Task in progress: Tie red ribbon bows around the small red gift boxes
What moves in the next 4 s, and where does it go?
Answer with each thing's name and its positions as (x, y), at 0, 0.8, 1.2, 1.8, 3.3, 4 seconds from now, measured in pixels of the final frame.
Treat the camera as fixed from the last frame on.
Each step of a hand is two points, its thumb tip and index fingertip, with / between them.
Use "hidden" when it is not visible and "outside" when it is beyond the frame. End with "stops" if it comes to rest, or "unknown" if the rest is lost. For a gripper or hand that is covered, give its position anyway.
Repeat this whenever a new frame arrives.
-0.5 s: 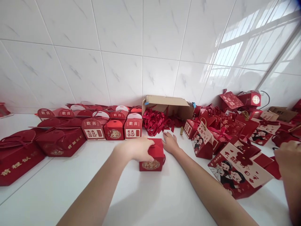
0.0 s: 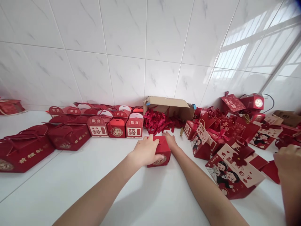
small red gift box with gold emblem: (159, 153) (157, 154) (155, 156) (153, 158) (152, 168) (151, 171)
left hand: (163, 157)/(157, 146) (154, 160)/(154, 149) (152, 159)/(156, 155) (151, 161)/(158, 159) (149, 157)/(153, 154) (149, 148)/(147, 150)

